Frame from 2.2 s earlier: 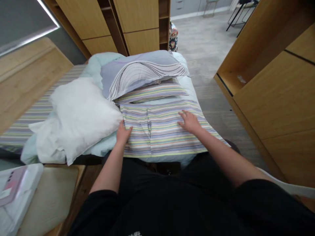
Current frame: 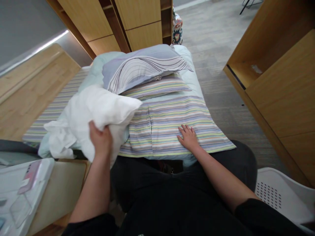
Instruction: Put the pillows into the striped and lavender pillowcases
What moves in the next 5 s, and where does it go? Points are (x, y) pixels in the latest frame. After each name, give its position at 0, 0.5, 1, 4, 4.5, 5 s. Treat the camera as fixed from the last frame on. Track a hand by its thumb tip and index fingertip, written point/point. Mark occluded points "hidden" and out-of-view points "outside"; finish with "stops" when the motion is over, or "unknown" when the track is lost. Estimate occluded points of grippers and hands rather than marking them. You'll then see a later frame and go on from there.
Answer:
striped pillowcase: (172, 126) (172, 126) (173, 126) (180, 129) (187, 131) (193, 128)
white pillow: (98, 118) (111, 122) (107, 119) hidden hidden hidden
left hand: (108, 128)/(105, 122) (108, 146)/(108, 154) (106, 143)/(105, 139) unknown
right hand: (178, 136)/(179, 128) (159, 153)/(151, 148) (158, 150)/(160, 147) (156, 167)/(154, 161) (147, 165)/(148, 164) (172, 150)/(168, 149)

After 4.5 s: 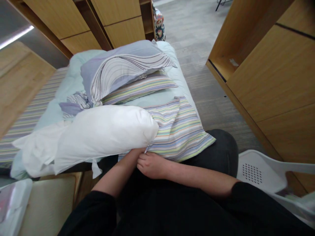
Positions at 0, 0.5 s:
right hand: (140, 168)/(142, 167) (163, 149)/(159, 149)

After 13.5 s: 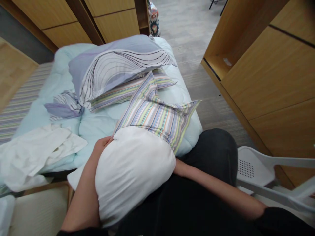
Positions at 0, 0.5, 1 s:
striped pillowcase: (155, 117) (160, 108) (160, 106)
left hand: (115, 138)/(116, 142) (126, 141)/(126, 131) (147, 139)/(148, 132)
right hand: (161, 166)/(156, 160) (162, 125)/(162, 127) (151, 117)/(147, 115)

